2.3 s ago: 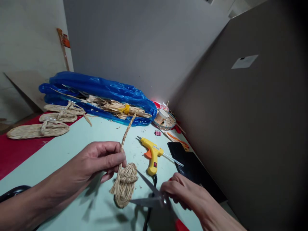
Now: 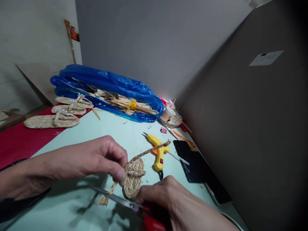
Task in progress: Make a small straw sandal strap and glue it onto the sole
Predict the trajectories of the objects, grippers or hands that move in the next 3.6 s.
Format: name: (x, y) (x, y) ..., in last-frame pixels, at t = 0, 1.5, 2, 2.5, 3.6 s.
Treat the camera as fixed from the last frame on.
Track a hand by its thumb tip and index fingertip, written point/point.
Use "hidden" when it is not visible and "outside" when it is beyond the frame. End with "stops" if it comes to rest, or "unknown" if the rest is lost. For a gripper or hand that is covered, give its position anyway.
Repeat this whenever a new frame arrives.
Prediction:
braided straw strand: (136, 158) (133, 138) (139, 139) (144, 141) (140, 143)
red-handled scissors: (140, 209) (199, 184) (193, 183) (199, 181) (199, 181)
left hand: (128, 179)/(122, 186) (137, 155)/(131, 159) unknown
right hand: outside/(150, 229) (200, 192)/(190, 178) (205, 191)/(191, 180) (146, 151)/(144, 150) (141, 159)/(141, 163)

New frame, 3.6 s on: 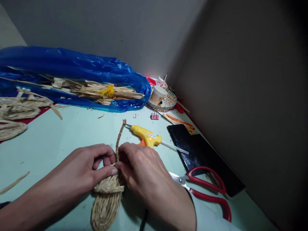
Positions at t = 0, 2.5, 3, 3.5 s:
braided straw strand: (118, 141) (152, 159) (126, 133) (109, 116)
small woven straw sandal sole: (107, 198) hidden hidden (60, 155)
right hand: (121, 163)/(121, 168) (109, 159)/(114, 161) (151, 137)/(146, 142) (145, 148)/(145, 144)

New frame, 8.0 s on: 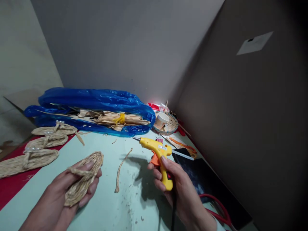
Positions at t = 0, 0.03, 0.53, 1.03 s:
braided straw strand: (120, 166) (120, 166) (120, 166) (125, 158)
yellow hot glue gun: (158, 153) (158, 152) (156, 160) (154, 166)
right hand: (159, 154)/(151, 166) (158, 154)/(151, 165) (155, 164)/(155, 175) (118, 181)/(121, 179)

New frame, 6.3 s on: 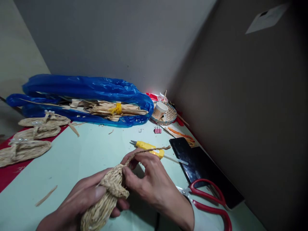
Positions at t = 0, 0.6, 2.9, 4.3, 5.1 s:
braided straw strand: (144, 151) (146, 154) (126, 146) (130, 141) (118, 137)
small woven straw sandal sole: hidden (108, 201) (100, 195) (105, 191) (100, 192)
right hand: (122, 168)/(120, 173) (124, 174)/(120, 178) (121, 161)/(115, 157) (137, 148)/(134, 168) (130, 160)/(139, 180)

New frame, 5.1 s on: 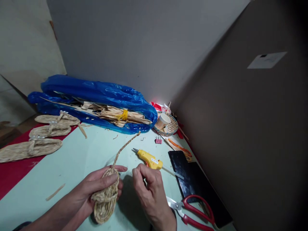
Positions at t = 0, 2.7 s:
braided straw strand: (125, 146) (128, 152)
small woven straw sandal sole: (106, 196) (108, 204)
left hand: (119, 171)/(124, 169) (115, 166)/(128, 170)
right hand: (134, 170)/(141, 189) (138, 166)/(136, 176)

